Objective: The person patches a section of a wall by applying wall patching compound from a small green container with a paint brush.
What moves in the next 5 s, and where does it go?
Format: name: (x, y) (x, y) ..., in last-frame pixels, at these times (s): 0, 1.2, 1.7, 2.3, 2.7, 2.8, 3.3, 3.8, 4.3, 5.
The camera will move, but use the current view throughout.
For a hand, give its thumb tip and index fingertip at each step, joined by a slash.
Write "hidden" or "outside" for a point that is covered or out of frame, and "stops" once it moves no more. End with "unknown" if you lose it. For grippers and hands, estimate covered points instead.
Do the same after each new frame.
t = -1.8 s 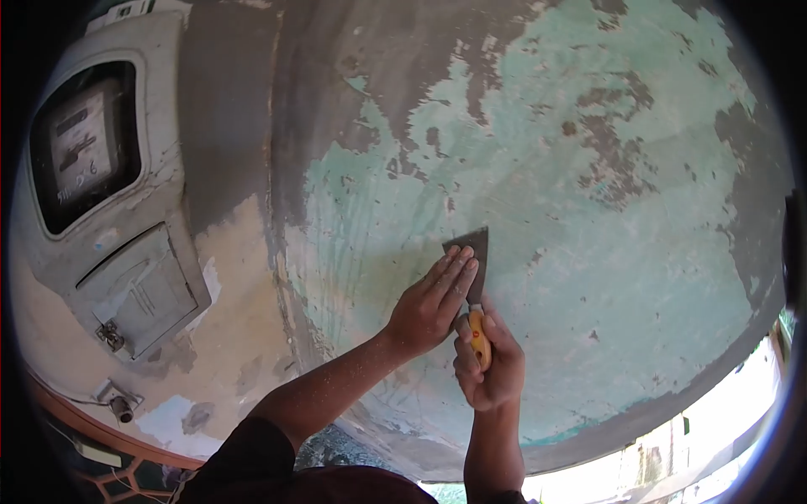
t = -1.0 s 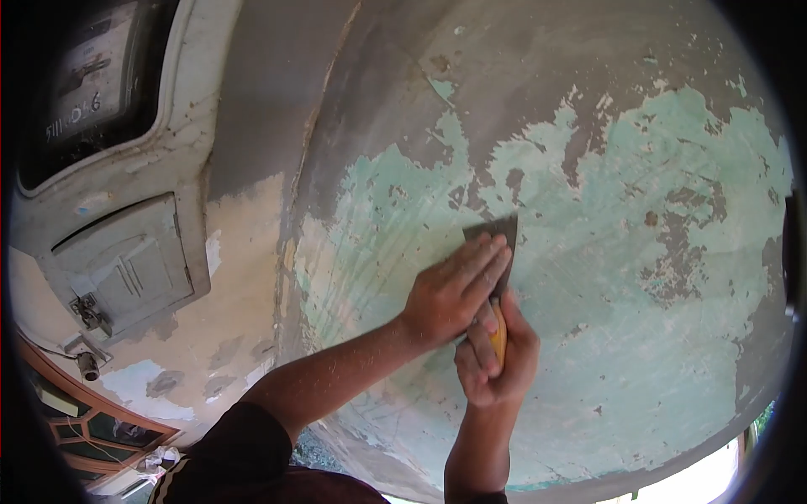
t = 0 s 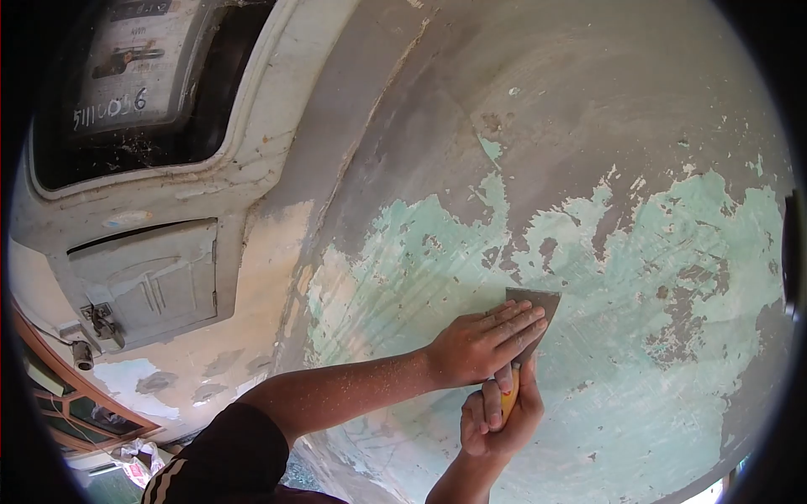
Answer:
yellow-handled metal scraper: (517, 359) (514, 325) (522, 287) (535, 256) (535, 237) (525, 270) (522, 220) (474, 285) (549, 261) (543, 206)
left hand: (522, 351)/(544, 317) (517, 316)/(538, 277) (527, 289)/(544, 247) (535, 260)/(552, 214) (534, 243)/(549, 197) (525, 256)/(545, 214) (512, 215)/(530, 175) (491, 280)/(503, 234) (541, 256)/(559, 210) (541, 194)/(552, 163)
right hand: (536, 363)/(522, 335) (532, 324)/(516, 309) (540, 298)/(525, 277) (551, 262)/(535, 248) (551, 245)/(537, 234) (547, 262)/(533, 251) (538, 216)/(522, 213) (495, 284)/(481, 282) (564, 264)/(558, 259) (558, 199)/(551, 194)

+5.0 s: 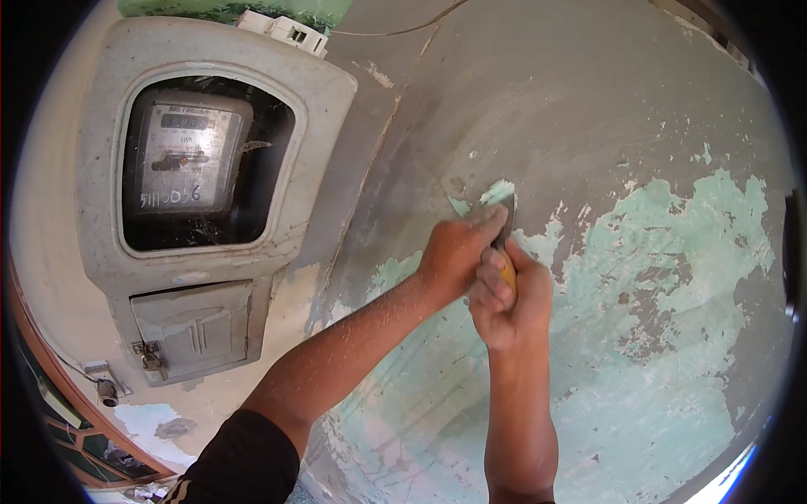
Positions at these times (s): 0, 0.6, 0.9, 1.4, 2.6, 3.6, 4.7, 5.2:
yellow-handled metal scraper: (501, 248) (495, 196) (486, 177) (455, 220) (456, 316) (443, 297) (428, 277) (404, 261)
left hand: (499, 239)/(506, 211) (494, 192)/(492, 189) (482, 183)/(480, 172) (457, 226)/(454, 216) (448, 305)/(449, 270) (441, 292)/(441, 268) (425, 253)/(422, 255) (415, 249)/(413, 255)
right hand: (511, 240)/(503, 238) (505, 194)/(496, 197) (494, 179)/(489, 179) (462, 217)/(457, 217) (464, 308)/(456, 310) (454, 291)/(445, 296) (432, 263)/(425, 266) (412, 263)/(406, 262)

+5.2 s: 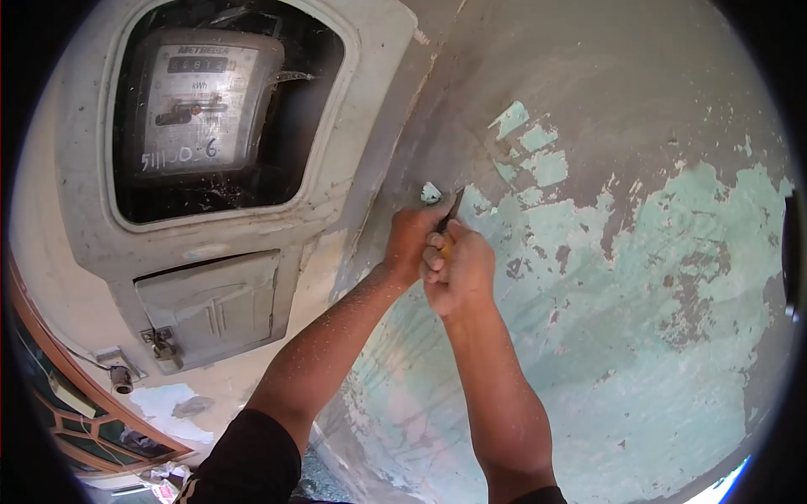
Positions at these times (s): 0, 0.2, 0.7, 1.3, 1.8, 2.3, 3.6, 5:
yellow-handled metal scraper: (446, 228) (462, 231) (451, 225) (416, 198) hidden hidden (540, 497) hidden
left hand: (457, 215)/(454, 221) (457, 210)/(456, 201) (450, 206)/(447, 201) (410, 198)/(409, 203) (200, 502)/(198, 491) (299, 462)/(303, 451) (350, 412)/(349, 381) (429, 400)/(417, 356)
right hand: (456, 230)/(450, 229) (471, 227)/(466, 226) (459, 217)/(455, 218) (422, 200)/(423, 205) (370, 467)/(369, 460) outside (538, 488)/(535, 488) (522, 494)/(522, 490)

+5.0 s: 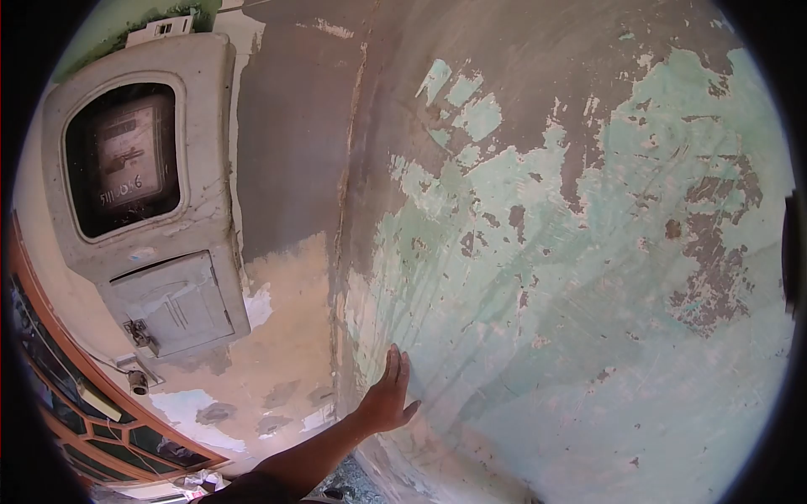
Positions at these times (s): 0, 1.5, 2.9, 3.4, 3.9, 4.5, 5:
yellow-handled metal scraper: hidden (445, 230) (428, 201) (425, 189) (410, 171) (401, 169) (407, 151)
left hand: (419, 401)/(403, 354) (460, 235)/(442, 184) (442, 207)/(427, 159) (439, 202)/(423, 153) (426, 191)/(412, 144) (420, 188)/(412, 145) (420, 166)/(404, 122)
right hand: outside (436, 248)/(430, 235) (413, 213)/(409, 198) (411, 203)/(407, 191) (398, 185)/(393, 169) (380, 184)/(375, 165) (398, 165)/(397, 152)

